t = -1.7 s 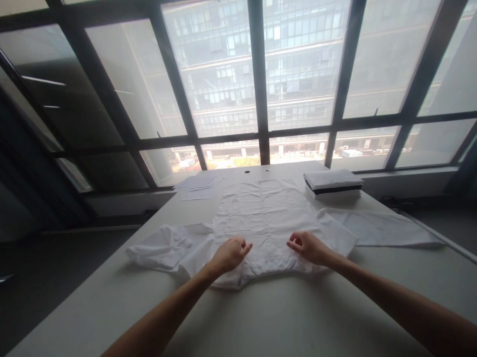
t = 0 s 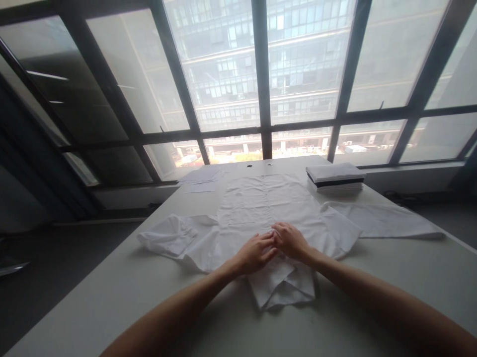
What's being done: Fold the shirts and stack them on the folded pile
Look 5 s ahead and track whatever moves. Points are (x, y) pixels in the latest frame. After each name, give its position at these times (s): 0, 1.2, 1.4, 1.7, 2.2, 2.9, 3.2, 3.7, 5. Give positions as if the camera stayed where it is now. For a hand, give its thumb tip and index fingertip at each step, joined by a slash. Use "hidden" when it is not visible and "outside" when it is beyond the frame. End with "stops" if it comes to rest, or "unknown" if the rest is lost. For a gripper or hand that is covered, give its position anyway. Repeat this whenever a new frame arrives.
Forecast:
right hand: (274, 232)/(270, 227) (279, 228)/(278, 217) (280, 227)/(279, 216) (280, 228)/(280, 216) (299, 207)/(296, 204) (309, 204)/(300, 202) (316, 203)/(307, 201) (308, 204)/(303, 201) (305, 206)/(302, 204)

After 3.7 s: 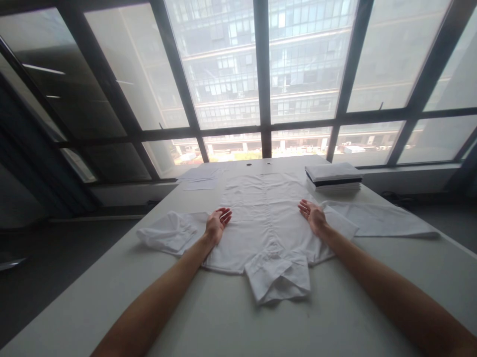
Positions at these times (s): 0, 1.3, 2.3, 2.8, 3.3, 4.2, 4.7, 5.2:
left hand: (222, 213)/(224, 209) (254, 227)/(260, 227) (252, 228)/(256, 224) (250, 228)/(254, 224) (244, 219)/(251, 216) (232, 219)/(233, 216) (249, 233)/(250, 223) (250, 236)/(250, 224)
right hand: (307, 203)/(302, 200) (303, 205)/(301, 203) (322, 208)/(314, 209) (305, 214)/(293, 214) (331, 210)/(319, 211) (330, 209)/(315, 213) (299, 230)/(296, 222) (299, 234)/(297, 222)

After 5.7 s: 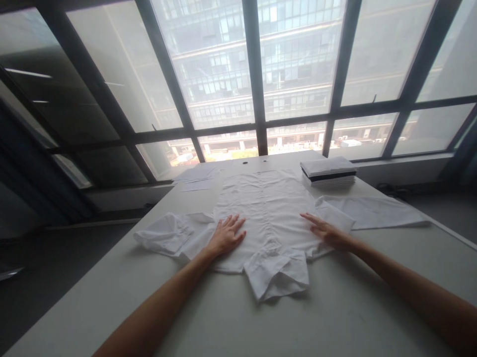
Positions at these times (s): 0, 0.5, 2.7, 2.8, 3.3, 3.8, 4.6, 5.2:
white long-sleeved shirt: (265, 215) (265, 215) (265, 216) (265, 215) (265, 215) (264, 217) (266, 227) (266, 223)
left hand: (245, 232)/(244, 219) (245, 232)/(245, 219) (245, 231)/(245, 219) (245, 231)/(247, 218) (255, 235)/(256, 222) unknown
right hand: (307, 229)/(300, 216) (313, 252)/(298, 224) (316, 230)/(305, 218) (310, 219)/(303, 211) (270, 208)/(270, 201) (272, 214)/(271, 207) (272, 192)/(265, 190) (307, 188)/(306, 185)

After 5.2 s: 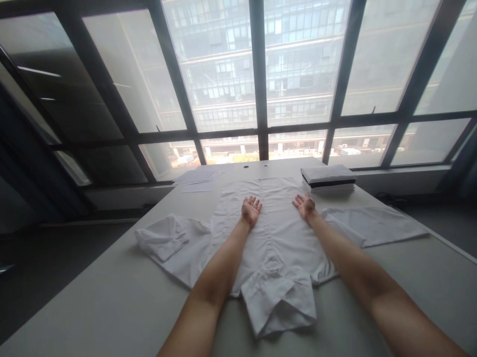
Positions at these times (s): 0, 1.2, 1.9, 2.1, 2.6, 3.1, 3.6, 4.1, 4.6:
left hand: (247, 198)/(251, 194) (209, 203)/(209, 197) (233, 200)/(235, 194) stops
right hand: (307, 194)/(306, 191) (313, 192)/(306, 189) (291, 199)/(287, 198) (309, 198)/(307, 193) (311, 197)/(308, 194) (312, 197)/(308, 194) (313, 197)/(307, 194) (313, 196)/(307, 194) (287, 199)/(278, 200)

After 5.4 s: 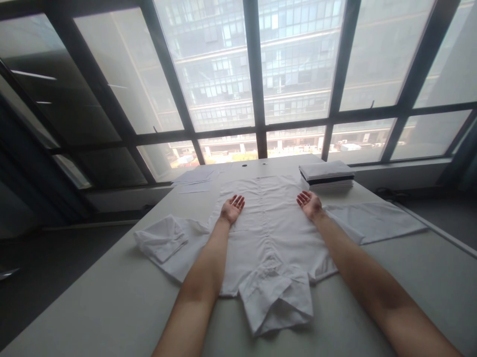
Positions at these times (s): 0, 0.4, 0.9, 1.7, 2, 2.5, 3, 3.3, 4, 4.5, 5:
white long-sleeved shirt: (265, 225) (265, 225) (265, 226) (264, 228) (266, 241) (269, 246) (267, 245) stops
left hand: (234, 199)/(236, 194) (233, 195)/(241, 193) (230, 195)/(234, 192) (243, 222)/(241, 213) (243, 227)/(242, 218) (253, 192)/(259, 190) (220, 186)/(223, 183) (248, 191)/(252, 190) (243, 182)/(246, 181) (246, 187)/(251, 185) (252, 179)/(255, 178)

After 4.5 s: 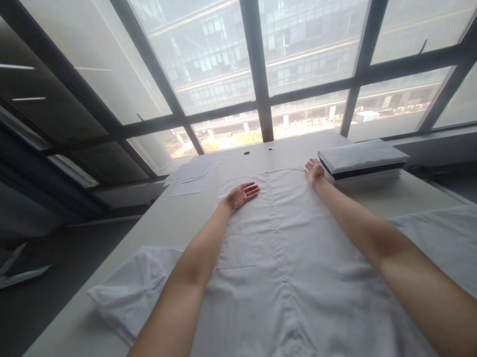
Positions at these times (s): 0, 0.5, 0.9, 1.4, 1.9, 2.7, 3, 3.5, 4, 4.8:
left hand: (249, 185)/(255, 183) (257, 173)/(259, 171) (247, 181)/(252, 181) (230, 179)/(234, 175) (240, 184)/(243, 181) (261, 207)/(260, 203) (257, 220)/(255, 206) (242, 239)/(240, 224) (240, 237)/(239, 224) (259, 254)/(258, 234)
right hand: (314, 161)/(308, 158) (295, 170)/(286, 172) (296, 168)/(286, 171) (284, 171)/(275, 172) unknown

